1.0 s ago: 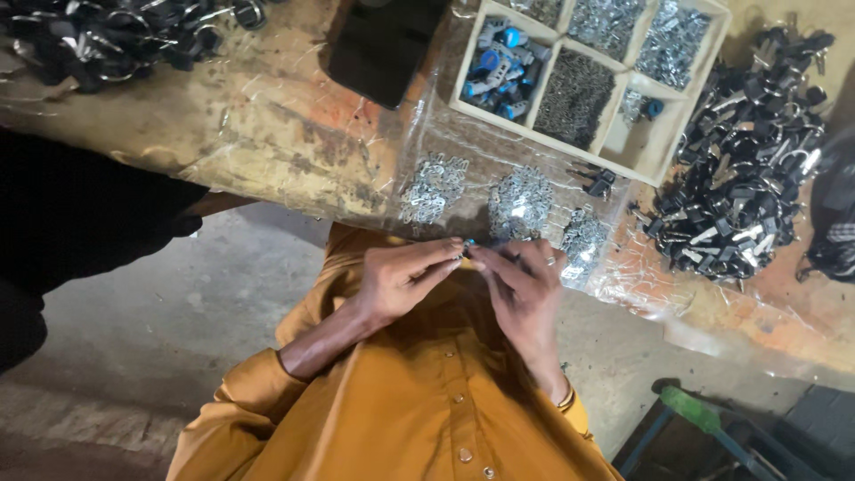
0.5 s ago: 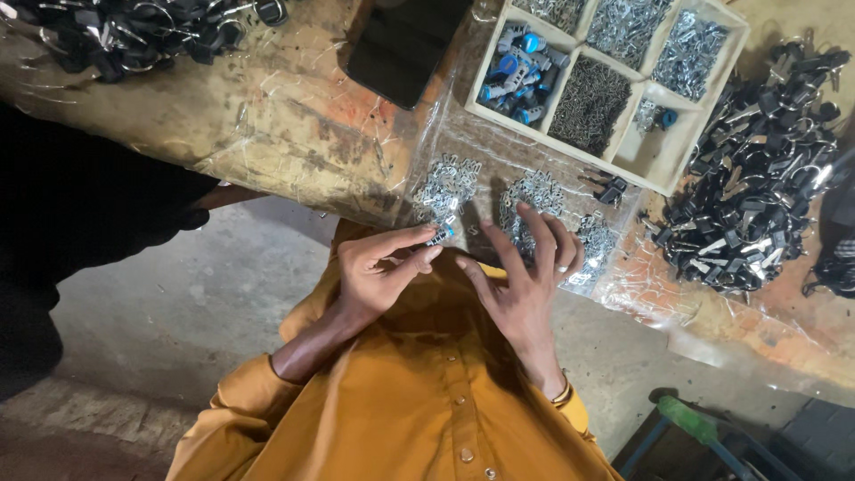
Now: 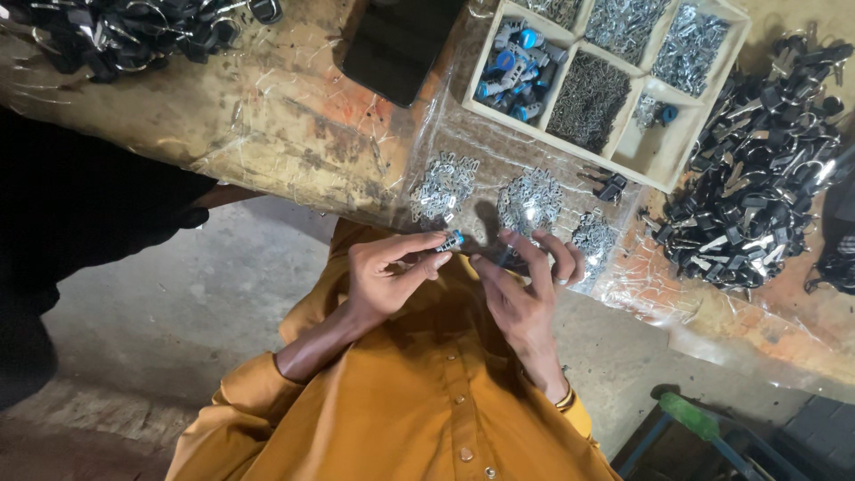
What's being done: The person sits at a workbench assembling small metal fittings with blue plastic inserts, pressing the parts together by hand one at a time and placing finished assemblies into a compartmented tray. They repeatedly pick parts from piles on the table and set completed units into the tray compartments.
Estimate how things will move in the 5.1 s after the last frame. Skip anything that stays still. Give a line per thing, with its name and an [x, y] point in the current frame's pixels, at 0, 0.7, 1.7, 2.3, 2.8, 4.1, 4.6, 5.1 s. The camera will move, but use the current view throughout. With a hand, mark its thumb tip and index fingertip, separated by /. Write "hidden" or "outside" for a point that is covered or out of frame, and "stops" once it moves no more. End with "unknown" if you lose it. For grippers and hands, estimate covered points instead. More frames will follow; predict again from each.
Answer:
small metal lock cylinder with blue cap: [452, 242] [466, 249] [463, 246] [481, 257] [480, 262] [486, 257] [486, 260] [474, 257]
left hand: [439, 258]/[441, 234] [454, 264]/[456, 241] [451, 262]/[453, 240] [469, 271]/[474, 249] [465, 275]/[469, 257] [470, 271]/[476, 249] [468, 274]/[475, 254] [456, 268]/[465, 251]
right hand: [479, 267]/[480, 261] [479, 262]/[500, 247] [495, 261]/[506, 257] [499, 269]/[510, 268] [502, 268]/[514, 257] [506, 268]/[515, 266] [492, 273]/[505, 268] [497, 272]/[502, 266]

